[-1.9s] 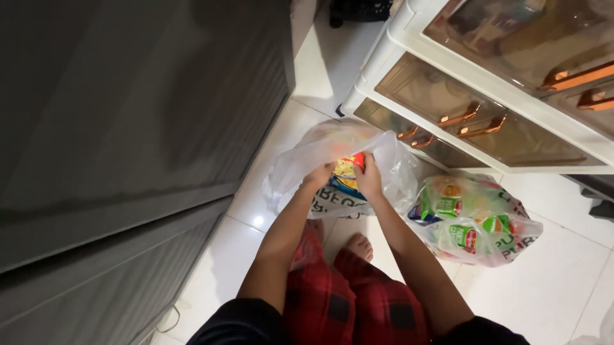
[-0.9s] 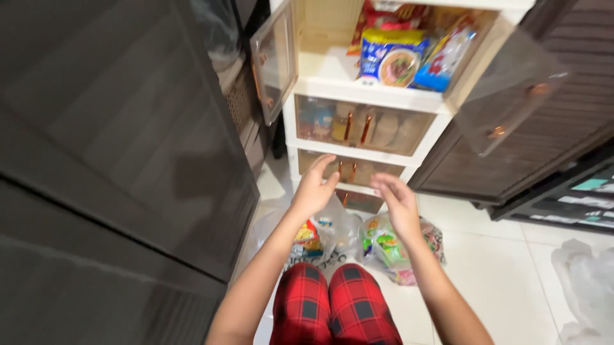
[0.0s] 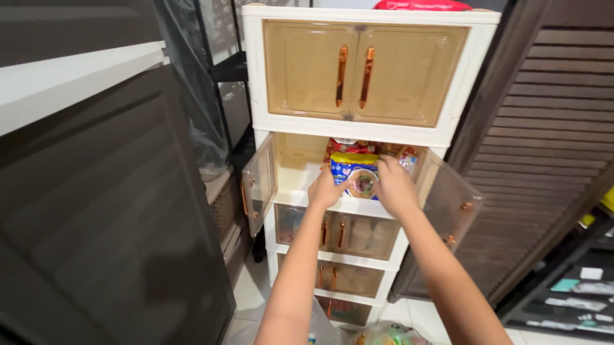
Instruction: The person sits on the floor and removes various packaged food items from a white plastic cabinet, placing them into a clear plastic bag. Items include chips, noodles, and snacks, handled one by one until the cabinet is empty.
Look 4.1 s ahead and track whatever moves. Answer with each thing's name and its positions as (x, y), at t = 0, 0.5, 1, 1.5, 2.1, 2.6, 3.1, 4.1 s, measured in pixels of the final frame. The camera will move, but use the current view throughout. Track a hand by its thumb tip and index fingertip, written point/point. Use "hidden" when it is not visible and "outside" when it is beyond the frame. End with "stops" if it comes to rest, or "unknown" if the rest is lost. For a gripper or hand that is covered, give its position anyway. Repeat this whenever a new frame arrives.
blue instant noodle packet: (355, 181) (343, 177) (334, 169) (346, 175) (351, 175) (350, 182) (354, 184) (354, 304)
left hand: (353, 182)/(331, 166) (346, 184)/(324, 169) (336, 179)/(315, 150) (343, 186)/(328, 156) (343, 188)/(329, 162) (344, 193)/(329, 166) (321, 182)/(325, 163) (327, 254)/(321, 237)
right hand: (374, 182)/(377, 163) (357, 186)/(369, 154) (352, 182)/(374, 158) (349, 185)/(366, 163) (358, 183)/(380, 164) (358, 191)/(379, 172) (369, 186)/(384, 176) (377, 313)/(391, 323)

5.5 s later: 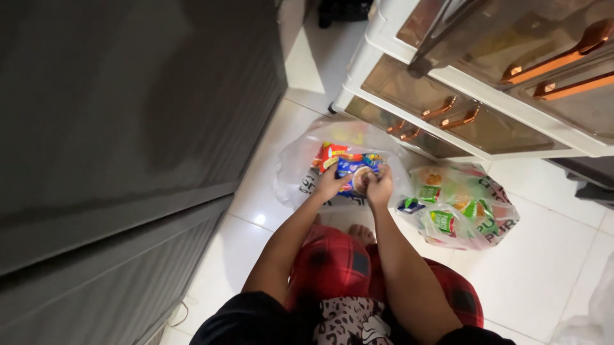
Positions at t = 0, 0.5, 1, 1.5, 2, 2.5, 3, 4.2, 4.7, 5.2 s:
blue instant noodle packet: (356, 176) (371, 171) (363, 172) (379, 172) stops
left hand: (352, 175)/(342, 163) (361, 165)/(352, 165) (368, 169)/(363, 159) (480, 105)/(481, 86) outside outside outside outside outside (536, 41)/outside
right hand: (371, 173)/(378, 165) (379, 168)/(395, 166) (365, 149)/(368, 146) (482, 105)/(477, 95) outside outside outside outside outside outside

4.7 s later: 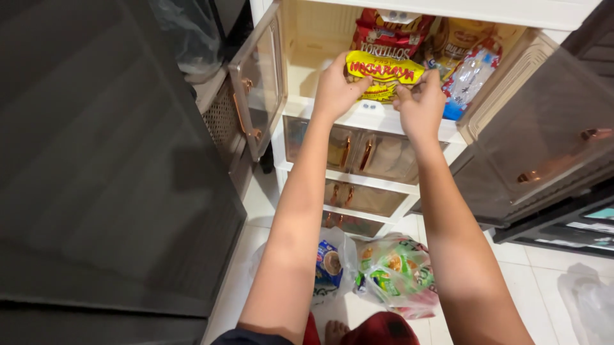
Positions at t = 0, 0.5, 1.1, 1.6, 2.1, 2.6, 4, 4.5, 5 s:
yellow Nagaraya nut packet: (384, 75) (368, 128) (304, 240) (301, 240) (299, 234) (290, 223) (302, 254) stops
dark red Tortillos chip bag: (388, 42) (388, 42) (388, 42) (388, 42) (388, 42) (388, 42) (388, 42) (370, 68) (380, 51)
left hand: (369, 78)/(359, 55) (333, 143)/(349, 111) (292, 250)/(287, 230) (286, 247)/(286, 233) (288, 235)/(285, 232) (292, 238)/(292, 235) (397, 136)/(397, 133) (361, 55)/(346, 42) (380, 68)/(344, 21)
right hand: (400, 87)/(414, 83) (396, 127)/(405, 131) (331, 236)/(337, 234) (322, 242)/(325, 240) (307, 233)/(314, 225) (300, 234)/(301, 228) (447, 176)/(452, 159) (399, 88)/(408, 64) (385, 53)/(423, 18)

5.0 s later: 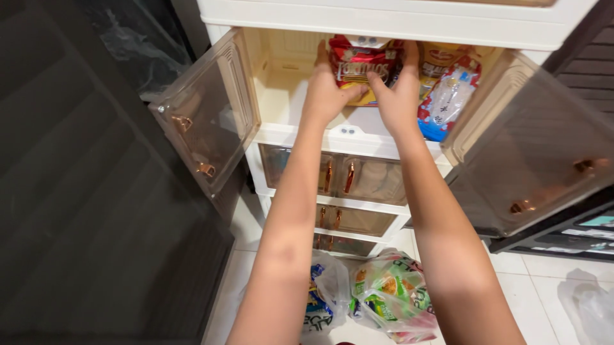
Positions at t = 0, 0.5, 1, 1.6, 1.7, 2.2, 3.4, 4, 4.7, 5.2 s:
dark red Tortillos chip bag: (365, 72) (368, 74) (366, 78) (363, 84) (359, 86) (364, 172) (307, 305) (295, 283) (309, 272) (312, 273)
left hand: (366, 89)/(324, 42) (367, 98)/(352, 60) (364, 105)/(337, 53) (359, 102)/(329, 54) (351, 106)/(322, 53) (351, 185)/(321, 127) (309, 313)/(291, 292) (295, 298)/(278, 277) (302, 275)/(294, 273) (305, 280)/(288, 274)
right hand: (370, 73)/(408, 33) (365, 87)/(415, 44) (363, 95)/(393, 64) (352, 101)/(394, 56) (349, 105)/(388, 69) (350, 176)/(397, 138) (309, 313)/(326, 289) (297, 294)/(310, 276) (320, 279)/(326, 264) (318, 283)/(331, 267)

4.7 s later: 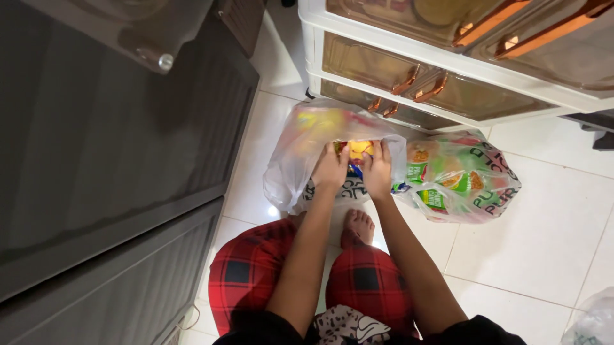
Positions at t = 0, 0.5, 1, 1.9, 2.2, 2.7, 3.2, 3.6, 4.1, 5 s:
dark red Tortillos chip bag: (357, 147) (359, 145) (369, 167) stops
orange-red Vcut chip bag: hidden hidden hidden hidden outside hidden hidden hidden hidden (390, 315)
left hand: (347, 148)/(335, 145) (350, 154)/(328, 145) (414, 148)/(417, 149) outside outside outside outside outside (585, 97)/outside (358, 198)/(346, 185)
right hand: (366, 154)/(376, 138) (362, 158)/(380, 142) (415, 150)/(417, 140) outside outside outside outside outside outside (387, 202)/(399, 188)

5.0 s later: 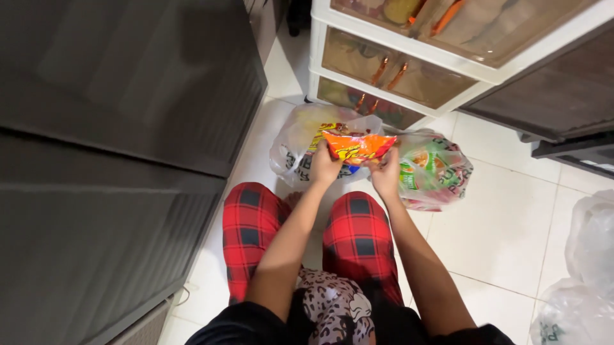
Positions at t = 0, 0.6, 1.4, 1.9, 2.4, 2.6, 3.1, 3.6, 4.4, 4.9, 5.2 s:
orange-red Vcut chip bag: (359, 148) (317, 100) (299, 57) (567, 114) stops
clear noodle packet with red and blue trim: outside outside outside outside outside outside outside outside (486, 30) (379, 88) hidden
left hand: (342, 154)/(333, 141) (304, 137)/(301, 134) (321, 131)/(315, 112) (347, 104)/(345, 82) outside outside outside outside (462, 27)/outside (371, 109)/(368, 87) (392, 107)/(393, 89)
right hand: (367, 161)/(379, 148) (327, 147)/(341, 128) (321, 125)/(325, 113) (380, 96)/(373, 87) (551, 16)/outside outside outside outside (466, 37)/(483, 18) (374, 121)/(384, 114) (360, 153)/(371, 135)

